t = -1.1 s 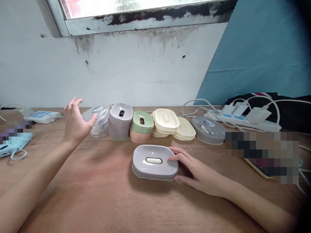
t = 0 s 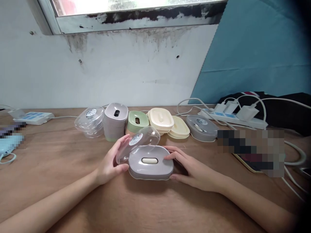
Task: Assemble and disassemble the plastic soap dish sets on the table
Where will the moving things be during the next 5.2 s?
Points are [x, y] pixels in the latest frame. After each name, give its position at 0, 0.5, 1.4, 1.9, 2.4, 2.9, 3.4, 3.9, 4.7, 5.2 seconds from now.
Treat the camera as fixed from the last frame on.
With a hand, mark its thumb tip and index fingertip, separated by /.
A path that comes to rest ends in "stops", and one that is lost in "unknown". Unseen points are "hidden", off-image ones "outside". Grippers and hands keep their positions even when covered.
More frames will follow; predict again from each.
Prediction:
gray slotted soap dish tray: [151, 162] [151, 163] [151, 163] [152, 162] [151, 163] [152, 163] [151, 164] [168, 174] [202, 117] [205, 120]
cream soap dish base: [151, 166] [151, 166] [151, 165] [151, 163] [150, 165] [151, 165] [150, 167] [167, 176] [202, 120] hidden
clear lid with sticker: [138, 144] [140, 145] [151, 158] [152, 158] [151, 160] [152, 161] [151, 161] [169, 170] [203, 114] [206, 117]
left hand: [129, 169]/[131, 136] [133, 165]/[133, 137] [141, 175]/[146, 143] [140, 177]/[147, 143] [139, 180]/[145, 144] [138, 183]/[147, 148] [138, 179]/[147, 149] [135, 184]/[146, 158] [130, 178]/[145, 164] [132, 181]/[146, 162]
right hand: [170, 178]/[164, 161] [171, 177]/[164, 161] [169, 180]/[162, 149] [166, 177]/[163, 153] [167, 179]/[164, 154] [168, 179]/[163, 153] [167, 181]/[164, 155] [184, 196]/[178, 161] [196, 126]/[216, 114] [157, 184]/[148, 154]

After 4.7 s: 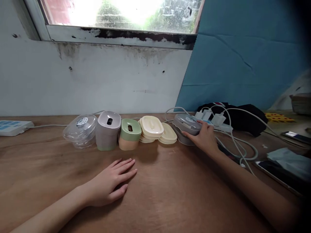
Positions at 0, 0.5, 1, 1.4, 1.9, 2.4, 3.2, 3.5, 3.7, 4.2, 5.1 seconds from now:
cream soap dish base: [168, 132] [168, 132] [168, 132] [168, 132] [168, 132] [168, 132] [168, 133] [168, 134] [169, 137] [152, 174] [148, 173]
right hand: [182, 132]/[197, 121] [153, 191]/[143, 161] [153, 196]/[140, 171] [153, 194]/[140, 171] [153, 192]/[141, 171] [153, 192]/[141, 171] [170, 142]/[168, 139] [168, 144]/[167, 140] [167, 147]/[168, 145] [162, 196]/[158, 195] [161, 193]/[152, 157]

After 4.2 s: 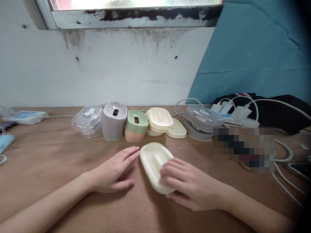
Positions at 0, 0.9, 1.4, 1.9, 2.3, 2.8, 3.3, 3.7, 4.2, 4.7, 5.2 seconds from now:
gray slotted soap dish tray: [115, 112] [115, 112] [115, 112] [115, 112] [115, 112] [115, 112] [114, 106] [129, 136] [151, 163] stops
left hand: [133, 182]/[143, 153] [134, 177]/[141, 151] [134, 178]/[140, 151] [134, 178]/[141, 151] [134, 169]/[139, 148] [126, 137]/[128, 124] [122, 118]/[120, 108] [121, 160]/[123, 137] [134, 183]/[148, 167] [136, 180]/[147, 171] [138, 182]/[147, 170]
right hand: [167, 190]/[163, 189] [167, 187]/[159, 150] stops

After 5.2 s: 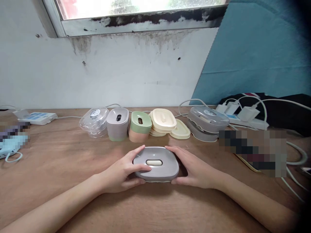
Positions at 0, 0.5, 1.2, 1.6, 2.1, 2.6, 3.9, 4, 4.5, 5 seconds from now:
cream soap dish base: [155, 167] [155, 166] [154, 167] [154, 167] [155, 166] [154, 169] [154, 170] [154, 170] [153, 169] [190, 170]
gray slotted soap dish tray: [155, 164] [156, 163] [155, 163] [155, 163] [155, 164] [154, 166] [154, 168] [155, 168] [154, 167] [191, 168]
clear lid with sticker: [94, 118] [94, 118] [94, 118] [91, 116] [122, 127] [153, 151] [154, 164] [155, 164] [154, 163] [192, 164]
left hand: [142, 181]/[151, 170] [139, 180]/[148, 163] [99, 125]/[81, 115] [94, 121]/[80, 115] [118, 147]/[110, 122] [139, 171]/[141, 141] [140, 177]/[147, 150] [140, 180]/[146, 149] [140, 184]/[147, 152] [141, 182]/[145, 160]
right hand: [172, 182]/[164, 149] [172, 182]/[164, 148] [171, 182]/[162, 148] [171, 182]/[162, 147] [172, 182]/[163, 147] [172, 186]/[162, 149] [173, 187]/[163, 147] [172, 186]/[163, 146] [170, 189]/[162, 144] [199, 185]/[196, 157]

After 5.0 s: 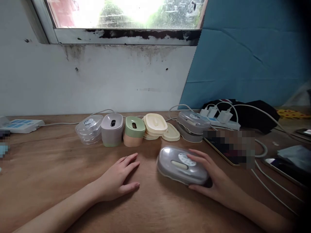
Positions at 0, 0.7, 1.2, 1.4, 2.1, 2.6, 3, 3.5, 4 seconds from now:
cream soap dish base: [181, 170] [212, 159] [215, 159] stops
gray slotted soap dish tray: [182, 167] [213, 156] [216, 157] stops
clear lid with sticker: [183, 163] [214, 152] [217, 153] stops
cream soap dish base: [171, 133] [171, 133] [171, 133] [171, 133] [171, 133] [171, 132] [172, 139] [141, 175] [144, 170]
left hand: [138, 185]/[140, 163] [137, 183]/[143, 164] [137, 181]/[145, 162] [135, 178]/[143, 160] unknown
right hand: [190, 182]/[186, 157] [216, 165]/[228, 143] [146, 176]/[141, 157] [150, 176]/[141, 159] unknown

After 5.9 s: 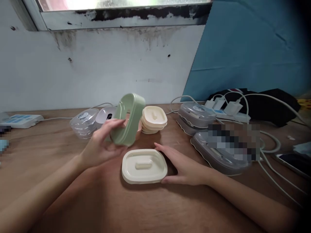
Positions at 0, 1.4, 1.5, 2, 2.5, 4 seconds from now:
green slotted soap dish tray: [128, 120] [144, 163] [144, 164] [143, 163] [143, 163] [142, 165]
clear lid with sticker: [84, 119] [84, 119] [84, 119] [84, 119] [84, 120] [142, 159]
left hand: [125, 144]/[126, 121] [130, 183]/[143, 170] [130, 183]/[143, 170] [125, 180]/[138, 161] [89, 126]/[70, 116] [127, 183]/[132, 153]
right hand: [163, 183]/[154, 146] [162, 184]/[150, 151] [163, 188]/[151, 151] [162, 178]/[151, 149] [163, 178]/[151, 149] [163, 177]/[158, 139]

